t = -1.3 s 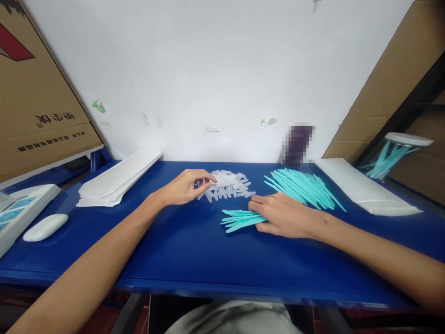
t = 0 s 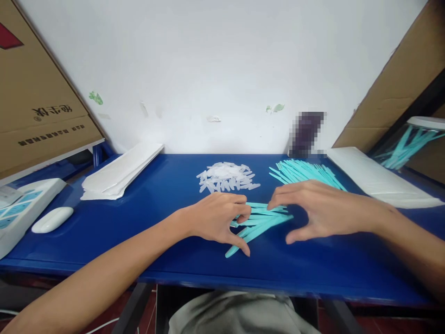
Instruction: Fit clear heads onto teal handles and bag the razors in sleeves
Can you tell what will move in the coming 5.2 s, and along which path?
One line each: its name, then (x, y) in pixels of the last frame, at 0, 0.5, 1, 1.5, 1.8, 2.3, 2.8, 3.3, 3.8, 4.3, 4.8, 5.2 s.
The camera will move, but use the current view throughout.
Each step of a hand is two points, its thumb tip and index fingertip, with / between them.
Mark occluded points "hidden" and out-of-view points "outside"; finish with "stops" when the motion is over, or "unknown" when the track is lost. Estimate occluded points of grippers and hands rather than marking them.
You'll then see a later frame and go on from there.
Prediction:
teal razor handle: (253, 234) (260, 239) (257, 237) (259, 241) (259, 241) (259, 241) (259, 241) (259, 241) (259, 241) (259, 241) (260, 243) (261, 244)
teal razor handle: (261, 226) (261, 230) (256, 232) (258, 234) stops
teal razor handle: hidden (252, 223) (250, 224) (253, 222) (254, 223) (257, 221) (258, 221) (265, 223) (257, 224) (256, 226) stops
left hand: (256, 257)/(236, 223) (237, 215)/(217, 206) (239, 228)/(211, 214) (234, 213)/(217, 208) (228, 206)/(224, 208) (232, 209)/(229, 210) (233, 212)/(230, 212) (227, 211)/(229, 210) (232, 212)/(224, 215) (233, 217)/(220, 216) (227, 205)/(219, 207) (225, 208)/(217, 206)
right hand: (286, 239)/(271, 213) (267, 242)/(267, 234) (263, 239)/(264, 244) (261, 223)/(263, 225) (260, 224)/(264, 225) (262, 221)/(266, 223) (265, 221)/(268, 222) (273, 225)/(277, 225) (263, 223)/(266, 223) (265, 225)/(268, 228) (261, 228)/(263, 227) (261, 230)/(269, 232)

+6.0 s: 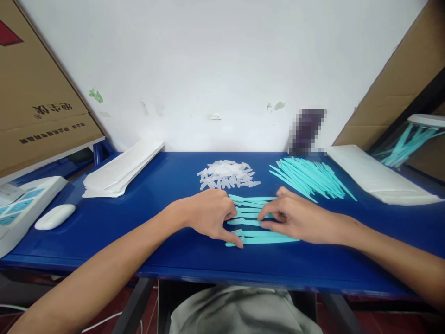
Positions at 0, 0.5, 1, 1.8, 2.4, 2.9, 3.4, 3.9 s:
left hand: (245, 250)/(216, 221) (233, 205)/(218, 206) (240, 211)/(214, 208) (236, 200)/(219, 201) (232, 196)/(226, 198) (236, 202)/(219, 199) (229, 191)/(233, 190) (236, 196)/(234, 197)
right hand: (261, 227)/(262, 227) (266, 213)/(261, 215) (263, 223)/(273, 225) (262, 210)/(259, 210) (264, 208)/(267, 212) (260, 210)/(266, 213) (263, 197)/(264, 201) (262, 201)/(264, 202)

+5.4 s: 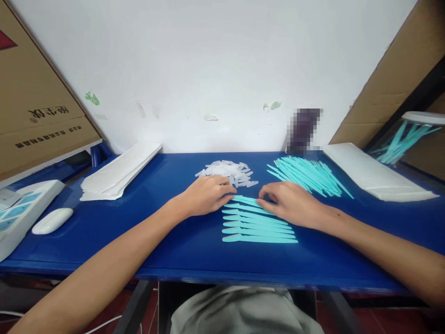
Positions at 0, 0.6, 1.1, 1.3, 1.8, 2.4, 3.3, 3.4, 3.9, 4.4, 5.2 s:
teal razor handle: (259, 233) (259, 233) (259, 233) (248, 234) (258, 235) stops
teal razor handle: (257, 222) (257, 222) (257, 222) (252, 220) (246, 221) (257, 224) stops
teal razor handle: hidden hidden hidden hidden hidden hidden (279, 177) (279, 177) (273, 184) (285, 192) (256, 193)
teal razor handle: hidden hidden hidden hidden hidden hidden (280, 171) (279, 172) (277, 180) hidden hidden
left hand: (232, 196)/(234, 194) (231, 194)/(229, 193) (232, 196)/(230, 196) (232, 197)/(230, 196) (231, 196)/(230, 194) (233, 196)/(231, 190) (220, 185)/(219, 182) (220, 185)/(219, 182) (221, 186)/(221, 184) (215, 179)/(214, 178) (225, 194)/(239, 198)
right hand: (258, 201)/(261, 203) (258, 203)/(257, 205) (251, 226)/(241, 204) (250, 229)/(238, 204) (252, 218)/(241, 201) (254, 205)/(246, 196) (283, 180)/(285, 178) (282, 181)/(284, 182) (277, 184)/(279, 180) (275, 191)/(284, 196) (255, 194)/(265, 198)

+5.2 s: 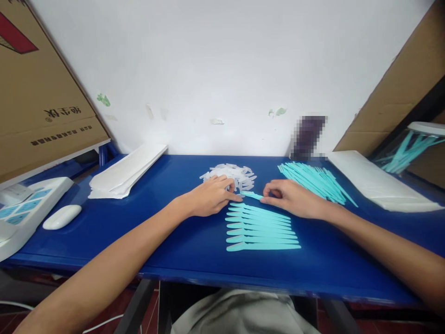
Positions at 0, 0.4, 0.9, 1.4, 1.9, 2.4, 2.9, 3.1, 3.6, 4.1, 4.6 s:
teal razor handle: (260, 198) (260, 199) (257, 204) (258, 202) (263, 200) (267, 179) (267, 177) (267, 186) (264, 187) (263, 187) (261, 193)
teal razor handle: hidden (258, 195) hidden hidden hidden hidden (267, 173) (267, 184) hidden hidden hidden
left hand: (230, 197)/(242, 201) (230, 196)/(236, 194) (222, 188)/(221, 190) (219, 194)/(218, 197) (220, 197)/(221, 198) (213, 193)/(213, 192) (211, 192)/(215, 193) (209, 192)/(214, 194) (210, 194)/(217, 195) (208, 196)/(210, 195) (220, 195)/(221, 195)
right hand: (259, 199)/(269, 202) (260, 197)/(262, 198) (257, 200)/(256, 201) (261, 203)/(261, 203) (266, 203)/(269, 204) (270, 181)/(271, 183) (274, 179)/(270, 180) (266, 188)/(262, 186) (267, 188)/(264, 195) (268, 188)/(265, 196) (267, 194)/(262, 197)

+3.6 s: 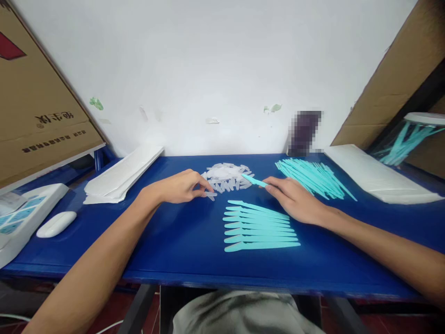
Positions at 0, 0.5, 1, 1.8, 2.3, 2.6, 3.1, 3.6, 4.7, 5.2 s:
teal razor handle: (261, 185) (261, 185) (259, 192) (256, 197) (256, 198) (256, 197) (258, 198) (253, 193) (259, 190) (260, 195)
clear razor head: (210, 196) (210, 194) (217, 193) (235, 197) (236, 197) (236, 196) (236, 197) (237, 191) (245, 186) hidden
left hand: (207, 194)/(215, 196) (206, 197)/(208, 196) (218, 196)/(219, 196) (232, 198)/(236, 197) (232, 198)/(236, 197) (233, 197)/(236, 198) (233, 198)/(236, 198) (233, 191)/(235, 191) unknown
right hand: (265, 186)/(262, 193) (265, 186)/(263, 195) (265, 192)/(260, 195) (265, 196)/(255, 193) (263, 196)/(254, 191) (261, 198)/(253, 191) (260, 200)/(253, 190) (258, 195)/(247, 190) (267, 193)/(259, 189) (269, 197)/(264, 192)

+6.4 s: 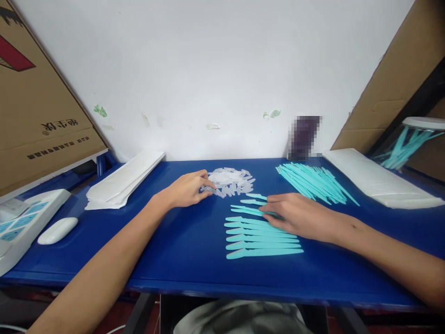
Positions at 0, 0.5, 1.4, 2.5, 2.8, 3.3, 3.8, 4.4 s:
teal razor handle: (257, 213) (260, 210) (262, 203) hidden hidden hidden hidden hidden
teal razor handle: (257, 210) (260, 207) (265, 199) (252, 202) (250, 203) (251, 203) (245, 203) (259, 199)
clear razor head: (216, 192) (218, 197) (226, 200) (233, 202) (233, 203) (233, 203) (233, 202) hidden
left hand: (210, 192)/(215, 189) (216, 199)/(218, 201) (226, 206)/(228, 202) (233, 207)/(232, 205) (233, 207)/(233, 205) (233, 207)/(232, 205) (235, 205)/(235, 202) (244, 202)/(235, 199)
right hand: (266, 217)/(263, 218) (272, 210)/(273, 215) (273, 205)/(278, 210) (265, 206)/(251, 198) (266, 206)/(250, 199) (266, 207)/(249, 199) (260, 206)/(243, 199) (262, 202)/(250, 197)

